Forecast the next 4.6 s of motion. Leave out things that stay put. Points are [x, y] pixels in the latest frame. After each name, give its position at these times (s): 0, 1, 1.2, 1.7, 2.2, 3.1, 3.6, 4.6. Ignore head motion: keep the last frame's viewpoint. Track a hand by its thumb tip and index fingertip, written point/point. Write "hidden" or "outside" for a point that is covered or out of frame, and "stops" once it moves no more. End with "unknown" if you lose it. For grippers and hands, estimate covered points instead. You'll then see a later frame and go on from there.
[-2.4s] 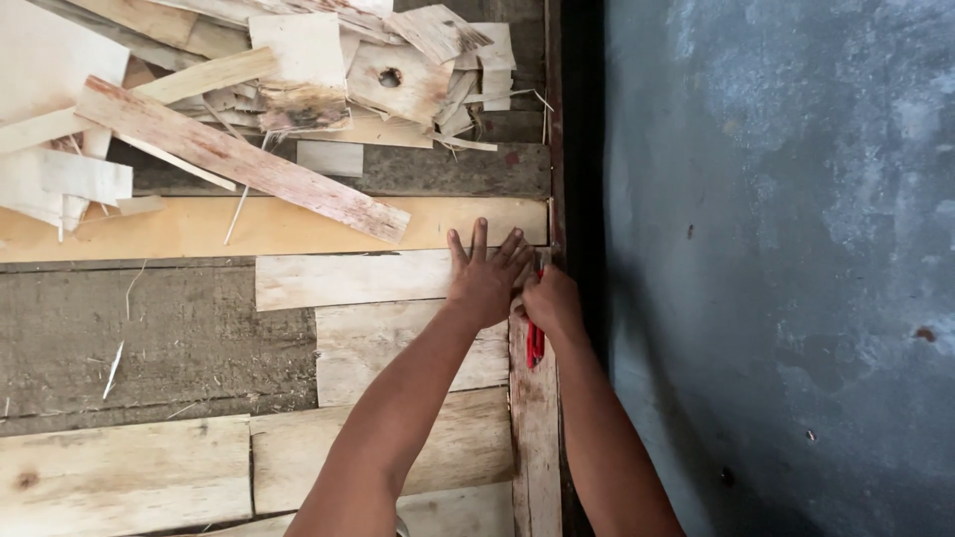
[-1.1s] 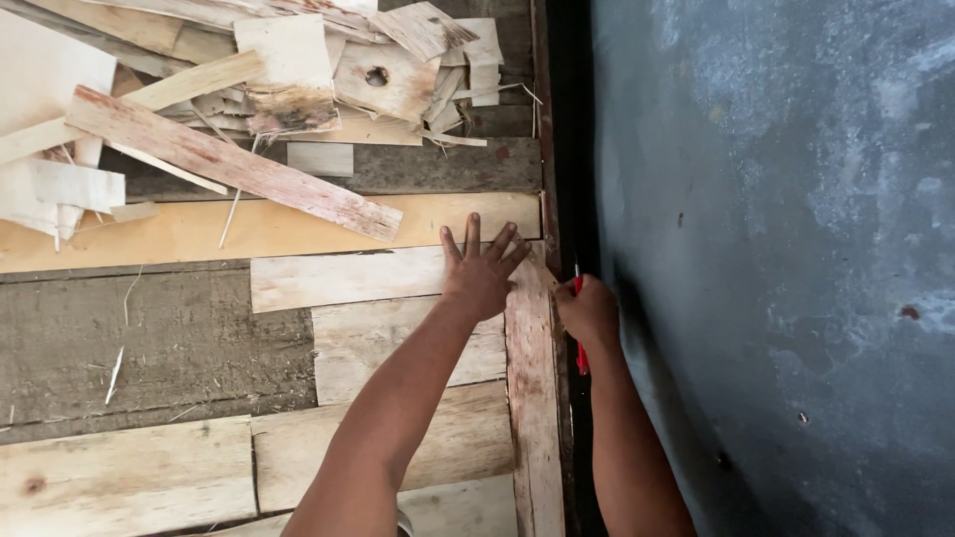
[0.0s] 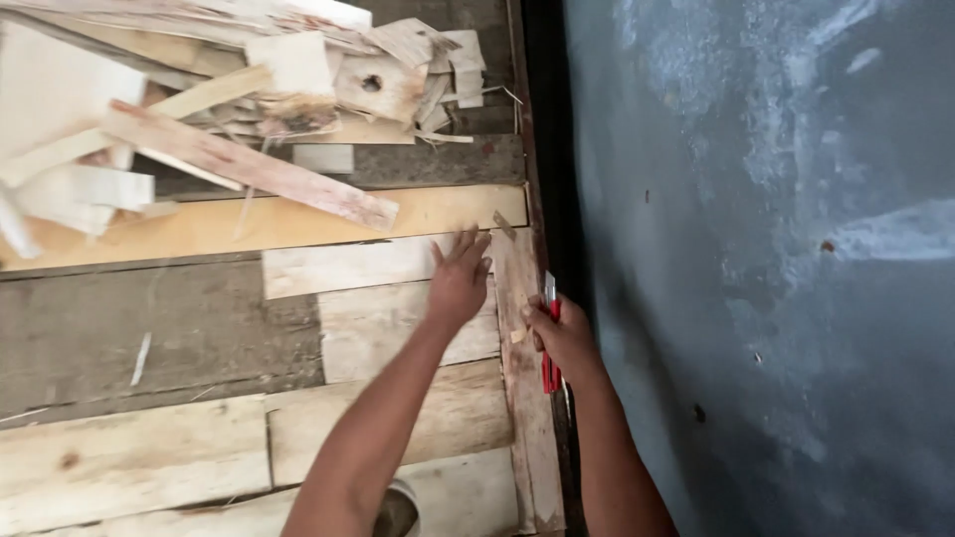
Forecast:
red utility knife: [551, 336] outside outside outside outside [495, 528] [496, 470] [543, 219]
brown paper tape strip: [521, 333] [389, 520] [393, 520] outside outside [470, 487] [470, 384] [512, 238]
left hand: [489, 262]/[489, 237] [346, 474]/[347, 450] [327, 506]/[324, 487] outside outside [462, 459]/[466, 444] [471, 376]/[458, 357] [507, 244]/[500, 243]
right hand: [525, 311]/[528, 309] outside outside outside outside [472, 487]/[475, 481] [475, 424]/[473, 431] [531, 219]/[539, 227]

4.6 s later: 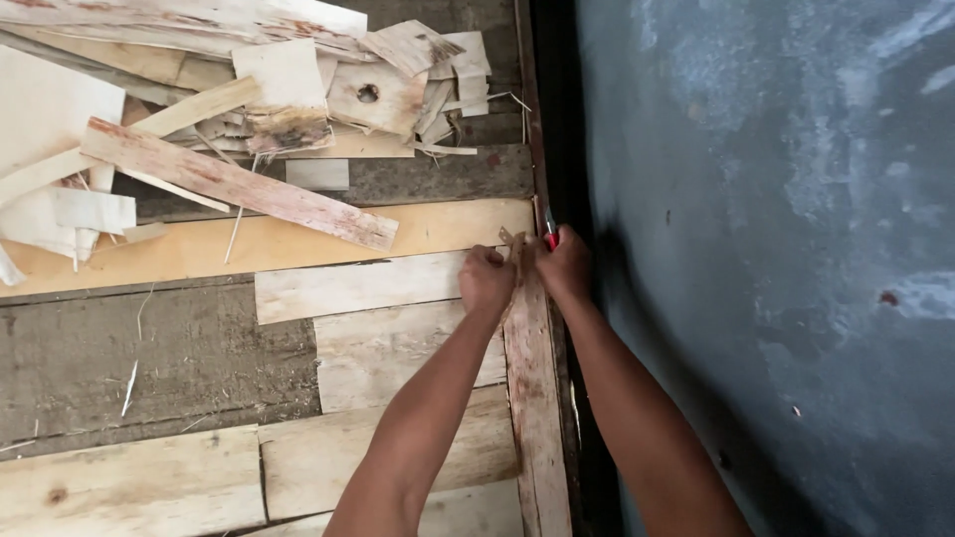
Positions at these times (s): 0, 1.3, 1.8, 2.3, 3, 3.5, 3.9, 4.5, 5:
red utility knife: [551, 236] [551, 222] [552, 220] [555, 222] [539, 266] [534, 273] [535, 260] [590, 290] [592, 290]
brown paper tape strip: [518, 257] [515, 255] [514, 258] [514, 257] [513, 267] [512, 273] stops
left hand: [512, 265]/[504, 263] [514, 271]/[498, 265] [506, 290]/[516, 262] [500, 301]/[514, 273] [510, 305]/[512, 269] [507, 308]/[508, 278] [509, 308]/[494, 292] [510, 312]/[493, 296] [509, 308]/[493, 307]
right hand: [538, 236]/[547, 244] [517, 234]/[551, 231] [514, 232]/[552, 229] [532, 219]/[553, 229] [531, 267]/[547, 272] [531, 289]/[540, 296] [520, 264]/[522, 253] stops

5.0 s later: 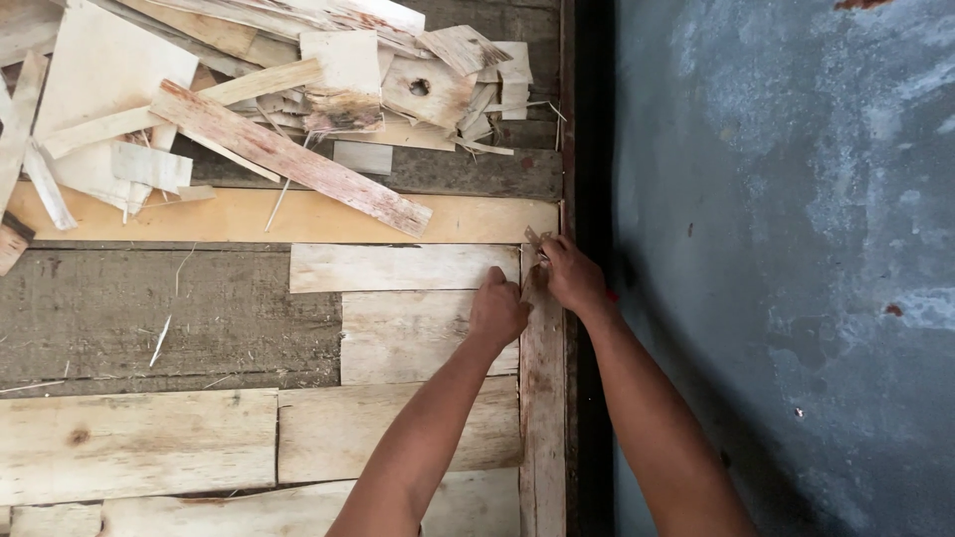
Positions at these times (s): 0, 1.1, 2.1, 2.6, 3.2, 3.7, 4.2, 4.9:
red utility knife: [610, 294] [515, 510] outside [365, 533] outside outside outside outside
round plastic cup with dark sponge: hidden outside [315, 532] [286, 514] outside outside outside outside
brown paper tape strip: [536, 277] [496, 489] hidden hidden hidden hidden outside outside
left hand: [527, 305]/[511, 303] [501, 507]/[497, 531] unknown
right hand: [545, 263]/[544, 256] [490, 476]/[496, 488] [390, 504]/[399, 503] [356, 491]/[370, 494] outside outside outside/[31, 536] outside

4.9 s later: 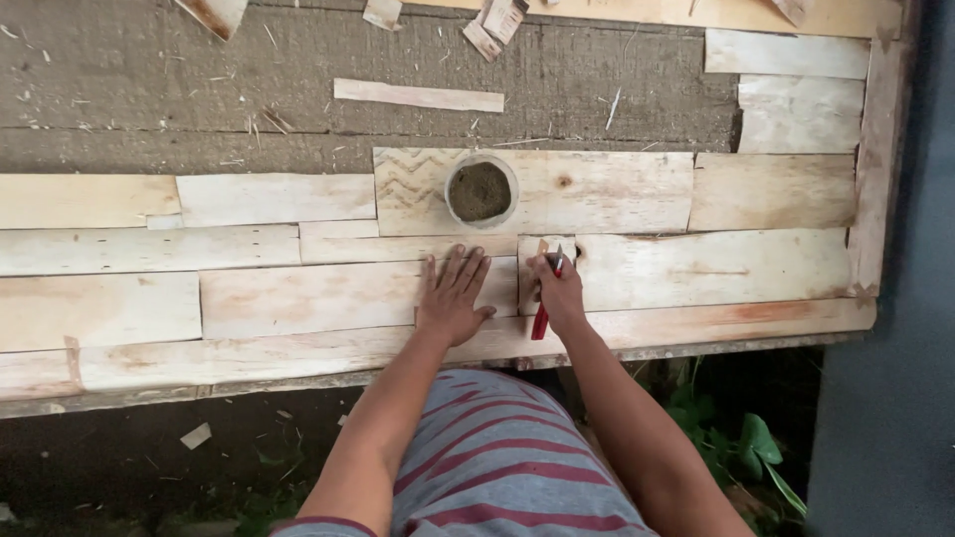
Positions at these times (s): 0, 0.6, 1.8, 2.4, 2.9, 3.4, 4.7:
red utility knife: [546, 298] [549, 351] [543, 347] [536, 343] [536, 341] [537, 339] [510, 286]
brown paper tape strip: [539, 265] [534, 321] [532, 313] [525, 309] [523, 305] [527, 295] [489, 223]
left hand: [497, 308]/[486, 260] [505, 314]/[488, 262] [511, 321]/[500, 261] [511, 316]/[503, 264] [501, 311]/[500, 260] [508, 308]/[500, 261] [438, 172]/[440, 171]
right hand: [537, 258]/[534, 263] [531, 318]/[531, 322] [528, 307]/[525, 309] [525, 303]/[523, 306] [523, 299]/[521, 315] [526, 303]/[525, 294] [491, 247]/[494, 250]

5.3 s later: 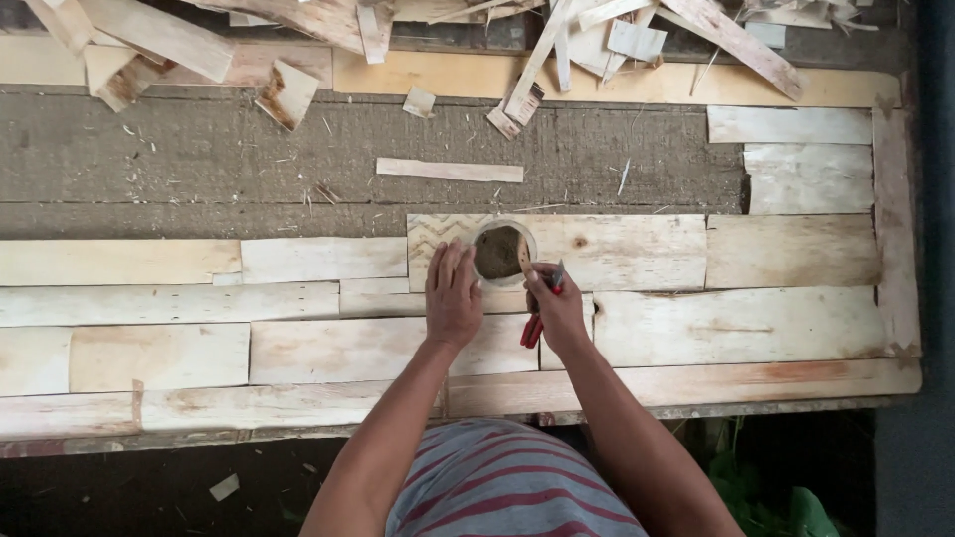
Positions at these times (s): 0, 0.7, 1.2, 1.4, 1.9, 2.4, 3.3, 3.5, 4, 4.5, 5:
red utility knife: [542, 310] [544, 312] [549, 313] [552, 315] [574, 335] [568, 290] [569, 314] [572, 313] [546, 323] [583, 375] [587, 396]
brown paper tape strip: [525, 261] [510, 250] [518, 259] [521, 260] [542, 279] [508, 264] [504, 251] [479, 263] [447, 301] [540, 331] [559, 350]
left hand: [475, 278]/[473, 246] [509, 292]/[523, 260] [519, 291]/[522, 256] [523, 295]/[524, 255] [510, 283]/[525, 248] [487, 263]/[481, 252] [473, 267]/[463, 257] [459, 272]/[448, 260] [444, 299]/[438, 276] [548, 320]/[551, 295] [566, 330]/[575, 307]
right hand: [528, 272]/[530, 271] [519, 272]/[537, 279] [528, 274]/[534, 280] [534, 281]/[536, 286] [560, 298]/[560, 302] [537, 267]/[542, 269] [516, 308]/[489, 256] [518, 306]/[490, 256] [521, 285]/[521, 273] [555, 356]/[550, 349] [561, 373]/[562, 367]

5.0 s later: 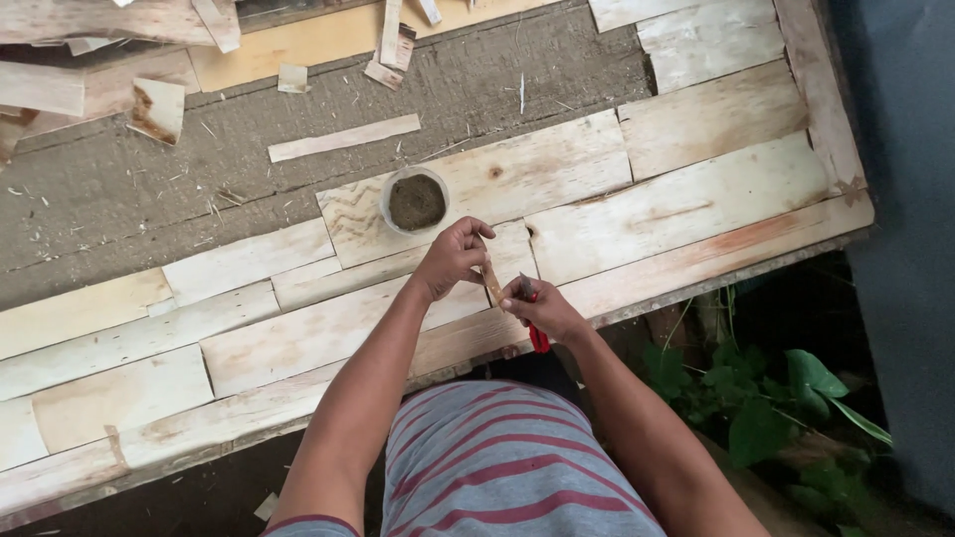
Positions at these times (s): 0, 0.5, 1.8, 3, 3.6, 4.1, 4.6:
brown paper tape strip: [491, 280] [490, 289] [514, 273] [513, 283] [495, 280] [464, 258] [460, 251]
left hand: [486, 258]/[492, 235] [477, 254]/[491, 238] [473, 284]/[461, 250] [486, 315]/[488, 269] [495, 282]/[494, 284] [467, 266]/[466, 268] [473, 274]/[466, 266]
right hand: [501, 304]/[502, 297] [498, 315]/[501, 315] [509, 294]/[514, 292] [510, 305]/[514, 307] [497, 297]/[502, 297] [503, 296]/[513, 299] [535, 311]/[538, 307]

